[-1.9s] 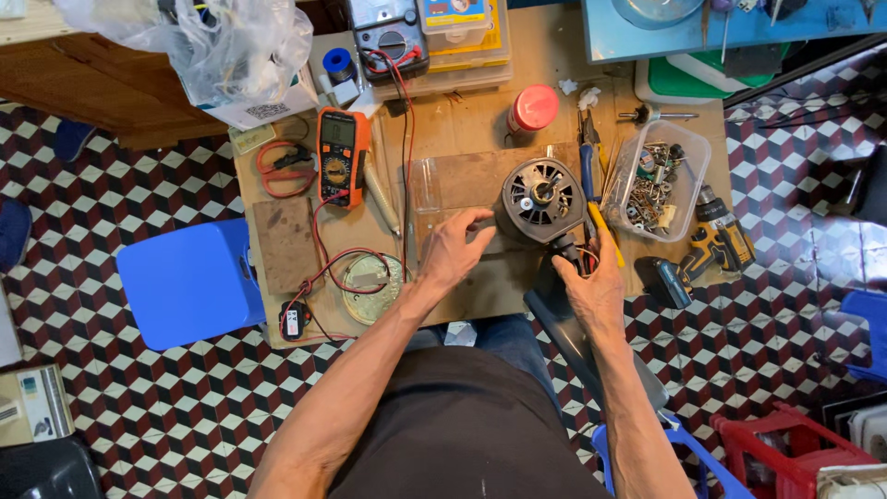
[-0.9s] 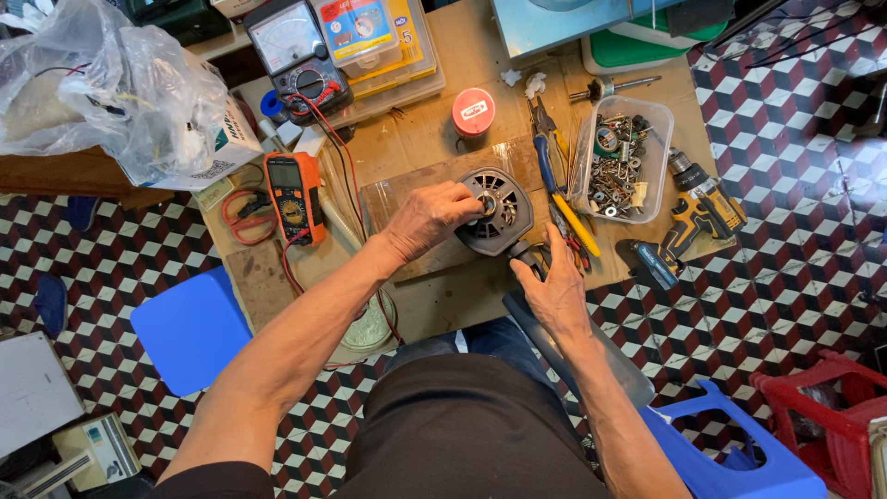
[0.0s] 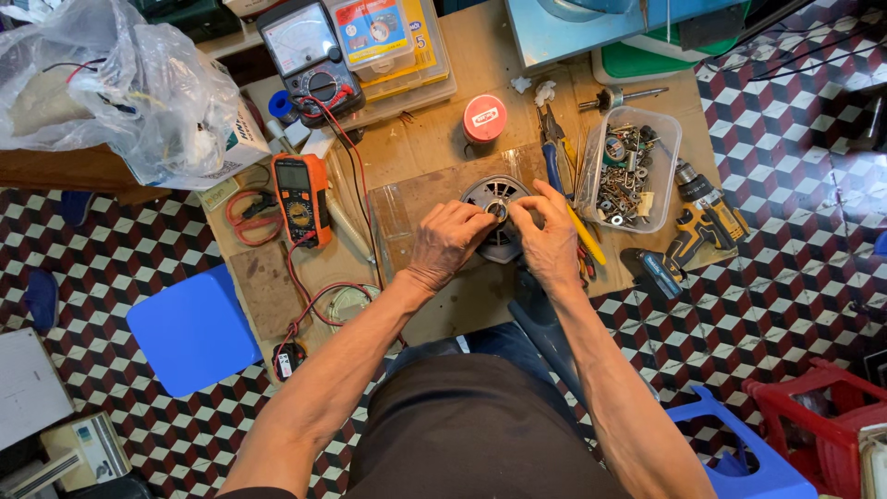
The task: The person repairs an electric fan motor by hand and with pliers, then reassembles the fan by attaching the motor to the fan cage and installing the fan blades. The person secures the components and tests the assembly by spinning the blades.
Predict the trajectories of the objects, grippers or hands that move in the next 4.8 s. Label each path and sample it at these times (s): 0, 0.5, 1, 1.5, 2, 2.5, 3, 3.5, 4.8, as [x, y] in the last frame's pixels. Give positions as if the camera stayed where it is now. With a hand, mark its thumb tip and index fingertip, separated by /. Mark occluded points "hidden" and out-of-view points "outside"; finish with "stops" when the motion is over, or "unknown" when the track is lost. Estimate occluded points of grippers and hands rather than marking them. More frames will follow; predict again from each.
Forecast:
grey fan motor on its stand arm: [498, 218] [499, 215] [502, 217] [505, 217] [507, 217] [478, 240] [469, 242] [468, 236] [495, 229]
left hand: [490, 229]/[489, 220] [500, 225]/[484, 190] [499, 209]/[496, 201] [503, 208]/[491, 201] [497, 212]/[505, 185] [416, 283]/[390, 248] [397, 337]/[389, 310] [344, 342]/[337, 332] [345, 337]/[345, 327]
right hand: [515, 209]/[518, 201] [508, 209]/[512, 204] [537, 235]/[540, 225] [538, 238]/[543, 227] [544, 229]/[552, 216] [512, 220]/[504, 214] [499, 206]/[528, 198] [502, 197]/[537, 198] [553, 247]/[561, 247]

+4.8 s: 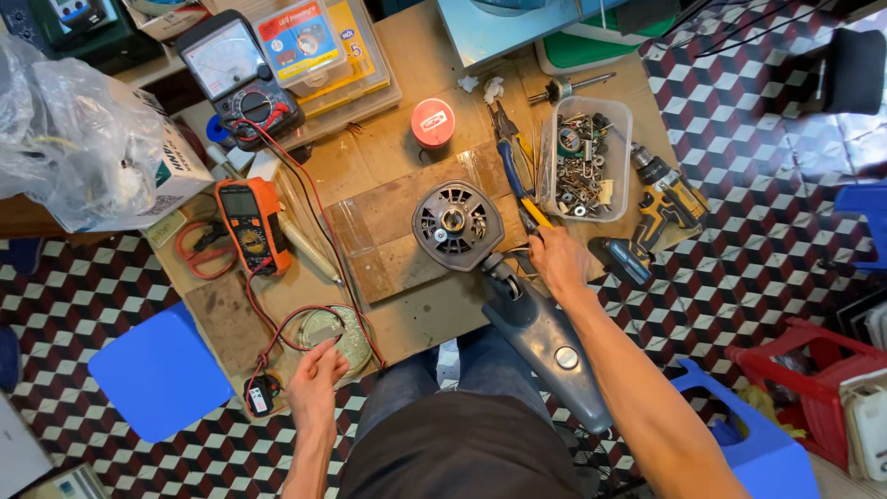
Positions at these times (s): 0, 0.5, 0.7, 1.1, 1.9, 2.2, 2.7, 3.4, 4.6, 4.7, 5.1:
red and black needle-nose pliers: hidden hidden [596, 238] [519, 317] [487, 308] [498, 284] [494, 290] [483, 258] [474, 258] [474, 256] [468, 258]
left hand: [330, 353]/[331, 343] [433, 238]/[437, 228] [436, 237]/[444, 223] [478, 295]/[479, 253] [453, 272]/[453, 259] [456, 275]/[454, 262] [456, 261]/[465, 263] [440, 243]/[434, 227] stops
right hand: [532, 242]/[540, 242] [563, 233]/[568, 226] [610, 221]/[611, 216] [490, 282]/[484, 284] [476, 270]/[468, 273] [473, 282]/[473, 290] [479, 255]/[472, 264] [463, 230]/[459, 238] [450, 227]/[448, 241] [454, 224]/[452, 229] [448, 230]/[447, 242]

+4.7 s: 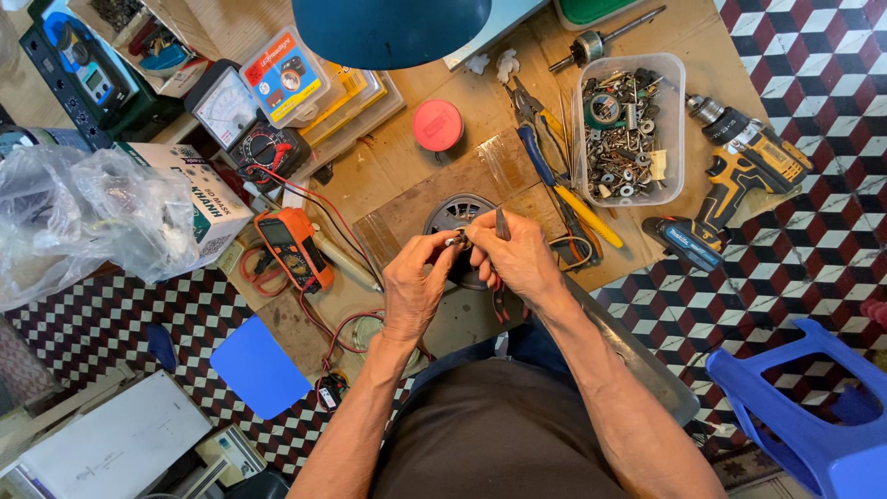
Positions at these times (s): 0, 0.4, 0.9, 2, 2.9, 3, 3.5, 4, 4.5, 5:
red and black needle-nose pliers: [500, 255] [495, 256] [498, 256] [498, 252] [510, 264] [532, 274] [570, 301] [494, 298] [494, 290] [496, 290]
right hand: [471, 228]/[471, 232] [467, 233]/[469, 244] [469, 234]/[468, 242] [470, 229]/[470, 247] [477, 226]/[474, 235] [510, 219]/[503, 220] [524, 316]/[523, 326] [491, 301]/[475, 326] [490, 283]/[473, 314] [497, 280]/[481, 312]

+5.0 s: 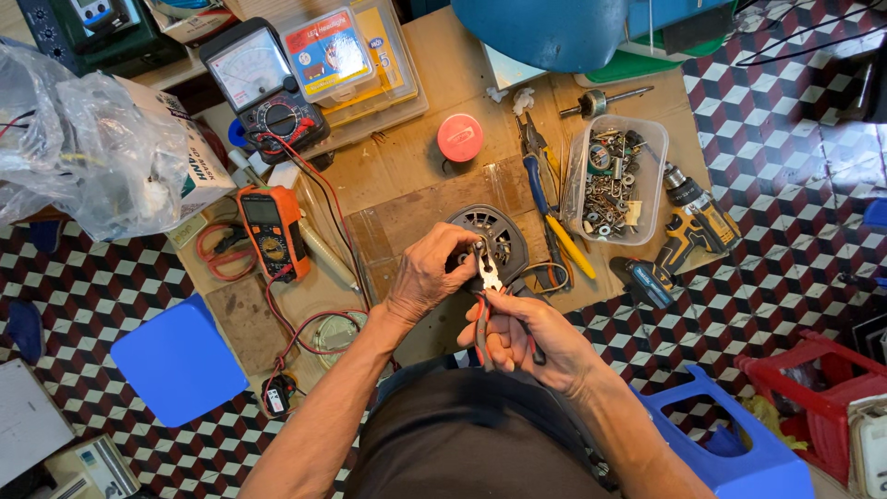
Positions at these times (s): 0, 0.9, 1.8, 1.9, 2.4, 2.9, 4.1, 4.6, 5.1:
red and black needle-nose pliers: [495, 298] [499, 297] [496, 291] [496, 290] [495, 293] [517, 297] [497, 288] stops
left hand: [472, 256]/[470, 238] [473, 258]/[475, 238] [473, 261]/[477, 235] [468, 261]/[475, 231] [473, 256]/[482, 234] [474, 233]/[481, 228] [463, 250]/[471, 236] [468, 259]/[475, 237] [469, 261]/[488, 230]
right hand: [497, 288]/[477, 318] [499, 287]/[484, 315] [493, 287]/[488, 312] [494, 287]/[488, 314] [491, 287]/[485, 316] [514, 318]/[507, 331] [503, 288]/[488, 310] [504, 284]/[492, 311] [502, 283]/[496, 311]

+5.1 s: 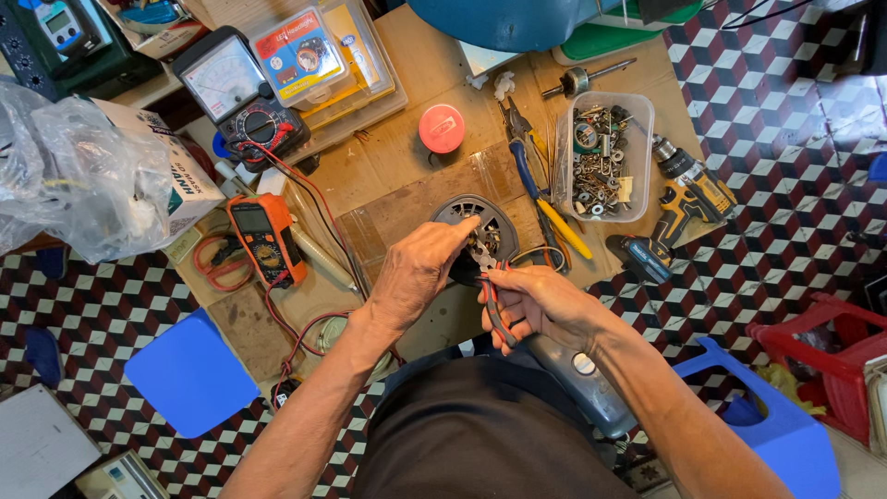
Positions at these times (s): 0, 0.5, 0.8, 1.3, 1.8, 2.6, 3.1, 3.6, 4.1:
left hand: [458, 250]/[474, 217] [457, 243]/[469, 216] [440, 247]/[436, 226] [453, 245]/[446, 229] [450, 241]/[450, 223] [461, 235]/[455, 223] [466, 231]/[459, 221] [463, 238]/[452, 216] [452, 239]/[447, 227]
right hand: [494, 269]/[490, 298] [483, 272]/[479, 301] [495, 269]/[489, 302] [494, 272]/[483, 299] [491, 280]/[474, 300] [512, 300]/[493, 306] [513, 300]/[494, 307] [509, 300]/[495, 302] [489, 300]/[473, 305]

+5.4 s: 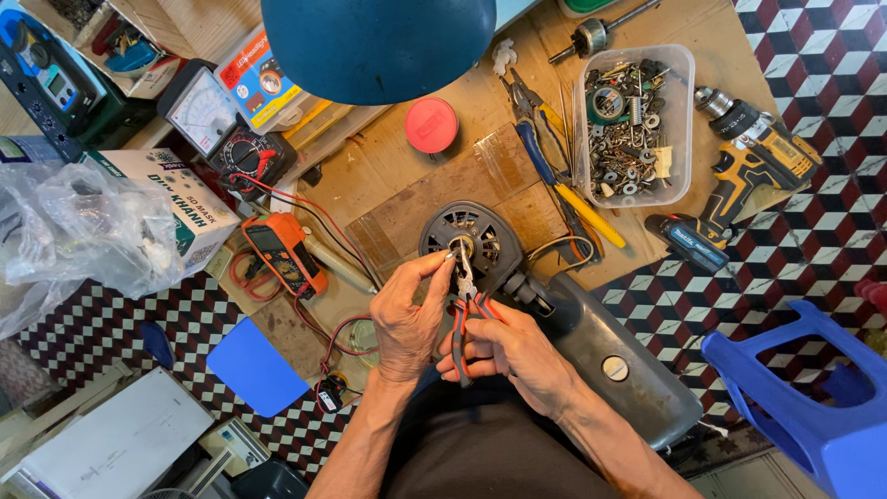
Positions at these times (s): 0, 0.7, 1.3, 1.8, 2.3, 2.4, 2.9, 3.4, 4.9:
grey fan motor on its stand arm: [470, 247] [466, 252] [471, 256] [468, 261] [467, 261] [466, 262] [468, 263] [468, 260] [483, 260]
red and black needle-nose pliers: [470, 302] [472, 303] [501, 315] [487, 279] [483, 283] [497, 275] [483, 285] [550, 272] hidden
left hand: [448, 266]/[445, 255] [448, 268]/[444, 261] [452, 279]/[440, 244] [447, 272]/[443, 257] [446, 270]/[441, 258] [445, 270]/[440, 260] [449, 270]/[444, 260] [461, 265]/[452, 248] [460, 262]/[456, 240]
right hand: [471, 320]/[448, 321] [466, 307]/[459, 330] [497, 334]/[482, 324] [485, 310]/[486, 259] [487, 304]/[485, 252] [492, 300]/[491, 252] [492, 309]/[484, 259] [537, 296]/[549, 247] [496, 264]/[480, 249]

